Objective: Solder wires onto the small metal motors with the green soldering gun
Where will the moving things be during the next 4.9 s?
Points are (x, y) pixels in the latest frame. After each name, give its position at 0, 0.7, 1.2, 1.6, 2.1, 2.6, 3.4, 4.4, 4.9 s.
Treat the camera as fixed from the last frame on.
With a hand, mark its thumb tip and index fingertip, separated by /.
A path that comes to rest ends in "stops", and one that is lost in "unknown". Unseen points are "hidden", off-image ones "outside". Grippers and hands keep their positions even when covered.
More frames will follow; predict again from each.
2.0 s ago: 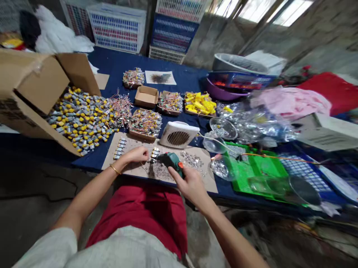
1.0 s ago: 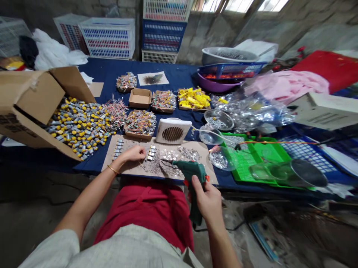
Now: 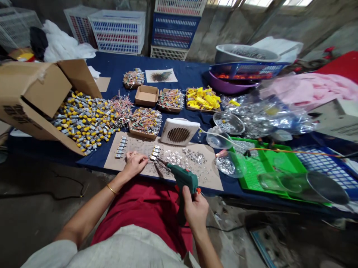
green soldering gun: (184, 179) (176, 177) (176, 176) (175, 176) (171, 174) (184, 177) (192, 183) (198, 177) (203, 173)
small metal motor: (153, 159) (153, 159) (153, 159) (153, 159) (153, 159) (153, 159) (153, 159) (138, 140) (140, 115)
left hand: (148, 160)/(148, 161) (147, 160)/(147, 162) (147, 160)/(147, 162) (147, 160)/(148, 162) (147, 160)/(147, 161) (147, 160)/(147, 162) (145, 160)/(146, 160) (142, 134)/(141, 138) (141, 117)/(142, 120)
right hand: (183, 185)/(181, 198) (174, 183)/(173, 188) (175, 183)/(173, 189) (173, 183)/(173, 186) (169, 181)/(168, 178) (183, 184)/(182, 195) (192, 190)/(188, 199) (196, 181)/(191, 188) (203, 178)/(197, 186)

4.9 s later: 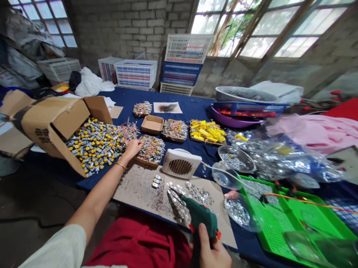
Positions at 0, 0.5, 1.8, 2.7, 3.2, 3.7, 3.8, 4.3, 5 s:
green soldering gun: (202, 217) hidden (184, 206) (191, 239) outside outside outside outside (213, 263)
bunch of thin wires: hidden hidden (162, 213) (162, 243) (163, 237) stops
left hand: (143, 144)/(143, 147) (113, 149)/(111, 151) (159, 216)/(159, 210) (163, 227)/(161, 230) (168, 216)/(166, 219) stops

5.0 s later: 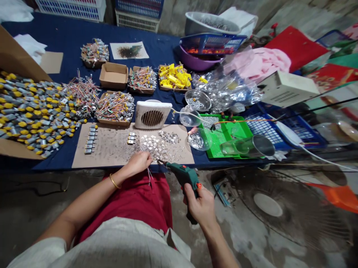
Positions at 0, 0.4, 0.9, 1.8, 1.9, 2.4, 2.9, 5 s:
green soldering gun: (185, 176) (184, 174) (183, 174) (190, 177) (192, 177) (192, 180) (192, 179) hidden
bunch of thin wires: (150, 173) (150, 174) (150, 175) (150, 175) (150, 175) (150, 174) (150, 174) (146, 167)
left hand: (151, 159)/(150, 162) (151, 159)/(149, 161) (151, 159)/(149, 162) (151, 159)/(149, 162) (151, 159)/(149, 162) (151, 159)/(149, 162) (150, 159)/(149, 162) (145, 166)/(145, 167)
right hand: (185, 183)/(187, 197) (184, 180)/(187, 193) (181, 182)/(182, 190) (187, 186)/(187, 194) (190, 187)/(190, 197) stops

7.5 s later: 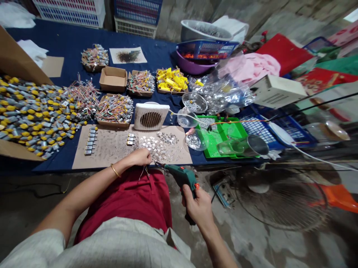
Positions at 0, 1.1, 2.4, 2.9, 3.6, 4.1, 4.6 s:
green soldering gun: (184, 177) (201, 183) (200, 183) (186, 180) (210, 180) (202, 177) (198, 178)
bunch of thin wires: (145, 170) (146, 170) (145, 171) (146, 172) (138, 165) (143, 180) (150, 205)
left hand: (148, 161)/(147, 164) (149, 162)/(148, 165) (149, 162)/(149, 165) (149, 162)/(148, 164) (141, 156)/(139, 158) unknown
right hand: (183, 184)/(186, 198) (200, 190)/(197, 203) (198, 189)/(195, 205) (182, 186)/(183, 199) (207, 184)/(200, 198) (201, 181)/(196, 194) (199, 182)/(192, 196)

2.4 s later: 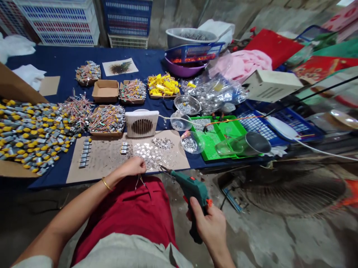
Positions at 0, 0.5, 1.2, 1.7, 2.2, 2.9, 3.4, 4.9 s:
green soldering gun: (193, 189) (178, 187) (202, 185) (195, 183) (191, 184) (179, 189) (177, 188) (233, 245)
bunch of thin wires: (139, 179) (140, 181) (131, 174) (134, 190) (138, 217) (141, 180) stops
left hand: (143, 169)/(143, 173) (144, 169)/(143, 172) (133, 164)/(132, 166) unknown
right hand: (190, 196)/(190, 214) (173, 194)/(176, 207) (198, 189)/(195, 205) (193, 187)/(190, 202) (190, 188)/(187, 203) (176, 196)/(177, 210) (173, 195)/(175, 207) (230, 255)/(217, 255)

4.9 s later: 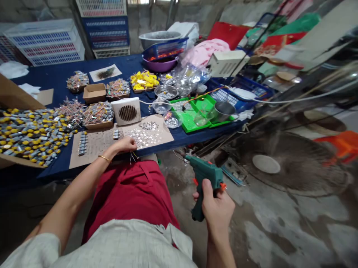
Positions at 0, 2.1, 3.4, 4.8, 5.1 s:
green soldering gun: (205, 174) (220, 131) (144, 127) (127, 122) (126, 122)
bunch of thin wires: (133, 156) (128, 153) hidden (116, 138) (116, 138)
left hand: (136, 149)/(134, 150) (128, 143)/(126, 146) (106, 144)/(107, 147) (113, 136)/(114, 138) (113, 136)/(114, 138)
right hand: (202, 178)/(198, 188) (209, 131)/(215, 141) (144, 127)/(147, 139) (126, 125)/(135, 133) (125, 124)/(134, 133)

